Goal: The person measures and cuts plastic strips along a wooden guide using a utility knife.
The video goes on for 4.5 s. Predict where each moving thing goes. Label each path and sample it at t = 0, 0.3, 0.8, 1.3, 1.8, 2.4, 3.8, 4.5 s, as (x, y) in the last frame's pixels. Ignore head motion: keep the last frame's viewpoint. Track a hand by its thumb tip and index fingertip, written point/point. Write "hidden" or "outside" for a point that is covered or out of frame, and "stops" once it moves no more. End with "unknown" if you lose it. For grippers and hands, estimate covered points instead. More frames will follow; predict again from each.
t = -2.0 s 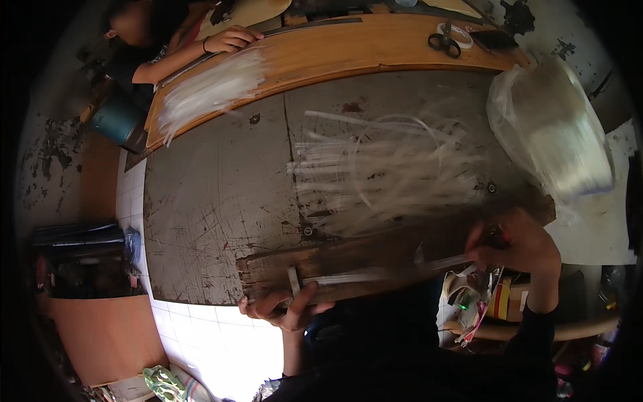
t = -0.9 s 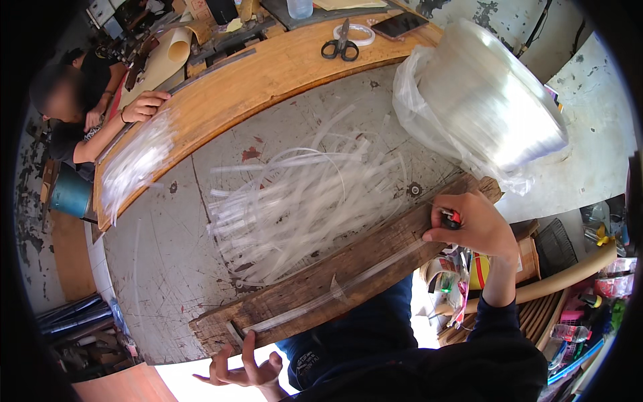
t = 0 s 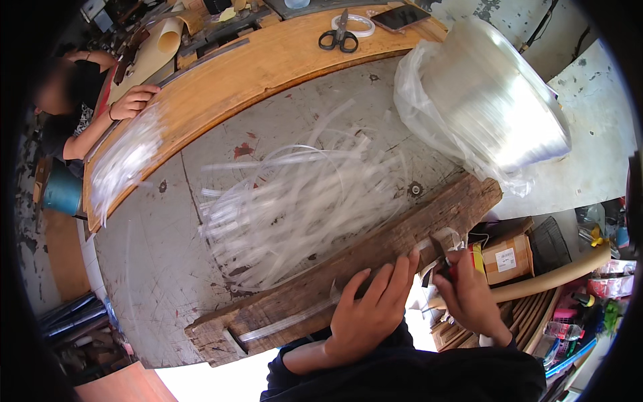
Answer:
red and black utility knife: (445, 266) (438, 273) (434, 269) (433, 270) (432, 256) (434, 257) (510, 243) (499, 216)
left hand: (395, 284)/(414, 257) (396, 282)/(417, 255) (407, 281)/(418, 256) (409, 266)/(417, 257) (407, 261)/(416, 252) (405, 275)/(412, 248) outside outside
right hand: (436, 283)/(449, 252) (428, 294)/(443, 269) (425, 290)/(441, 276) (421, 293)/(440, 281) (423, 279)/(436, 266) (428, 277)/(444, 270) (528, 221)/(513, 219) (501, 194)/(502, 187)

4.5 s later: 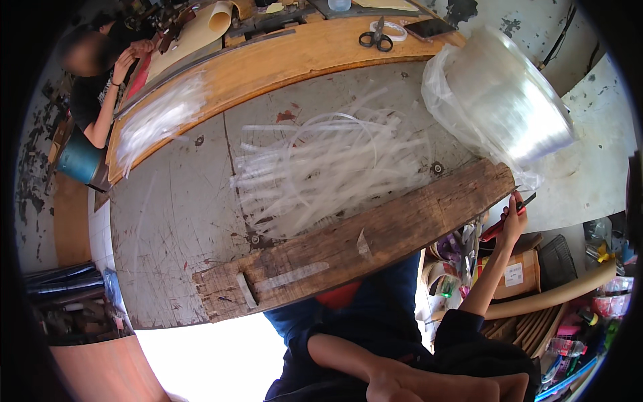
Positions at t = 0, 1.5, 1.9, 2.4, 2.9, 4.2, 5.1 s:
red and black utility knife: (508, 218) (485, 229) (469, 226) (448, 287) (512, 258) (436, 280) (381, 299)
clear plastic strip: hidden hidden hidden (468, 246) (387, 320) (378, 304) (341, 309)
left hand: outside (430, 324)/(436, 302) (424, 330)/(429, 310) (420, 298)/(419, 274) (270, 362)/(270, 359) (352, 323)/(345, 318) (334, 327)/(322, 321)
right hand: (511, 196)/(513, 191) (491, 208)/(489, 206) (479, 200)/(479, 198) (436, 275)/(439, 264) (513, 236)/(515, 230) (411, 297)/(410, 283) (368, 322)/(358, 300)

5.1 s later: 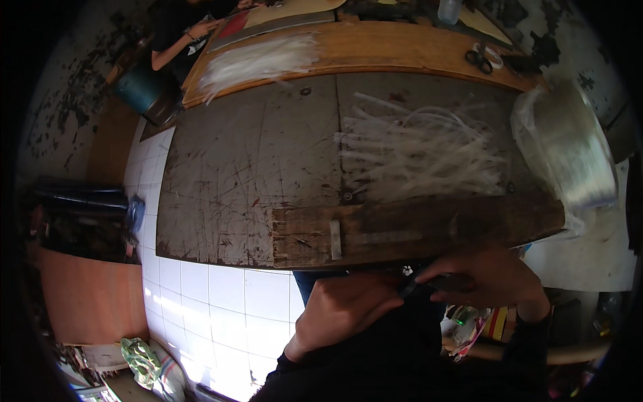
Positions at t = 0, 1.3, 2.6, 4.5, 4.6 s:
red and black utility knife: (450, 282) (400, 212) (518, 209) (556, 296) (552, 295)
clear plastic strip: (410, 285) (363, 239) (421, 238) stops
left hand: (395, 303)/(386, 294) (349, 260)/(328, 243) (355, 270)/(341, 244) (485, 249)/(497, 230) (484, 249)/(497, 230)
right hand: (433, 303)/(428, 280) (374, 234)/(387, 238) (490, 229)/(497, 227) (550, 298)/(572, 261) (542, 302)/(565, 265)

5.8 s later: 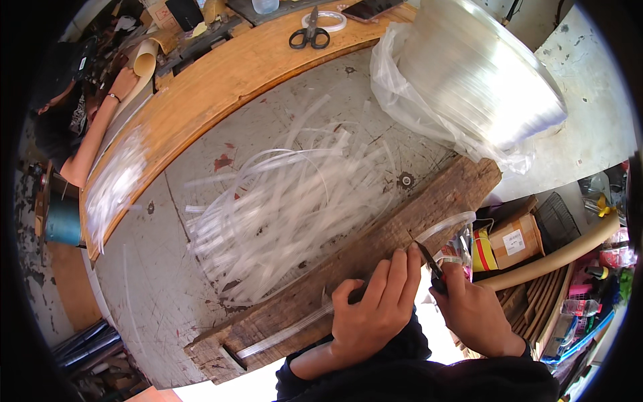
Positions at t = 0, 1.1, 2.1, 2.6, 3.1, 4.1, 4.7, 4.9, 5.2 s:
red and black utility knife: (435, 273) (428, 269) (425, 283) (437, 324) (423, 342) (454, 322) (454, 308) (401, 329) (338, 340)
clear plastic strip: (321, 313) (327, 311) (318, 309) (283, 335) (289, 344) (268, 381) hidden hidden hidden
clear plastic strip: hidden hidden hidden hidden hidden hidden (490, 254) (428, 290) (317, 359)
left hand: (402, 275)/(406, 253) (403, 260)/(398, 251) (403, 263)/(401, 250) (377, 333)/(373, 326) (383, 348)/(382, 346) (228, 398)/(240, 385) (380, 230)/(357, 188) (369, 345)/(364, 327) (302, 356)/(293, 360)
right hand: (436, 297)/(445, 276) (436, 295)/(440, 283) (421, 298)/(435, 285) (407, 330)/(413, 308) (392, 355)/(393, 350) (466, 293)/(458, 296) (441, 293)/(435, 291) (377, 342)/(373, 328) (321, 361)/(324, 335)

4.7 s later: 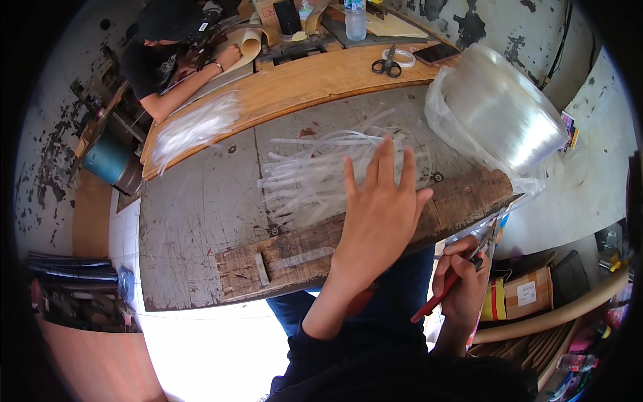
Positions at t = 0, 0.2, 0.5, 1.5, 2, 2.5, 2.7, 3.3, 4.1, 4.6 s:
red and black utility knife: (462, 269) (416, 279) (365, 268) (286, 250) (285, 250) (282, 251) (288, 250) (484, 175) (476, 179) (475, 179)
clear plastic strip: (492, 223) (443, 243) (340, 286) (279, 271) (279, 270) (282, 272) (300, 266) (361, 244) (360, 243) (366, 244)
left hand: (414, 185)/(404, 151) (388, 282)/(389, 259) (326, 284)/(320, 278) (267, 285)/(267, 286) unknown
right hand: (453, 253)/(448, 251) (394, 286)/(393, 276) (344, 285)/(352, 266) (290, 269)/(305, 272) (288, 269)/(307, 272) (285, 269)/(304, 272) (290, 269)/(311, 267) (474, 202)/(476, 194) (468, 202)/(477, 195) (468, 202)/(477, 194)

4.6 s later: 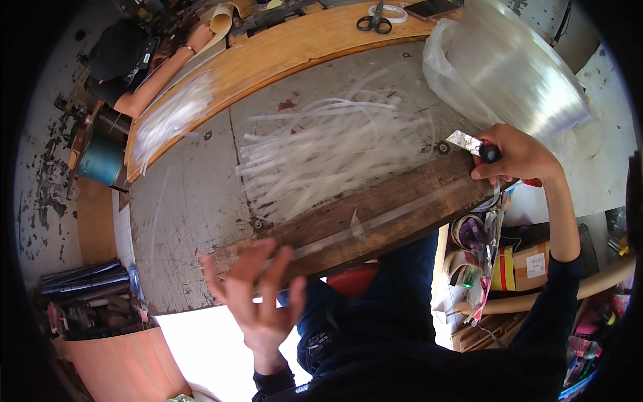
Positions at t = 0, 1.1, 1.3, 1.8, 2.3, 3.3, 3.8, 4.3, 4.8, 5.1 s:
red and black utility knife: (485, 151) (455, 237) (454, 237) (453, 244) (455, 264) (472, 250) (477, 242) (474, 212) (501, 170) (539, 208)
clear plastic strip: (362, 228) (346, 246) (346, 246) (342, 253) (339, 248) (343, 247) (320, 251) (338, 228) (324, 216) hidden
left hand: (301, 272)/(292, 253) (420, 229)/(433, 207) (421, 228)/(433, 208) (430, 221)/(435, 210) (441, 217)/(439, 211) (428, 223)/(432, 202) (394, 254)/(415, 230) (389, 273)/(391, 276) (327, 274)/(319, 263) (345, 248)/(290, 219)
right hand: (478, 178)/(488, 169) (446, 261)/(464, 241) (445, 262)/(463, 242) (443, 268)/(467, 257) (449, 287)/(466, 269) (456, 256)/(477, 241) (447, 240)/(461, 223) (437, 211)/(448, 207) (488, 161)/(492, 151) (531, 186)/(530, 178)

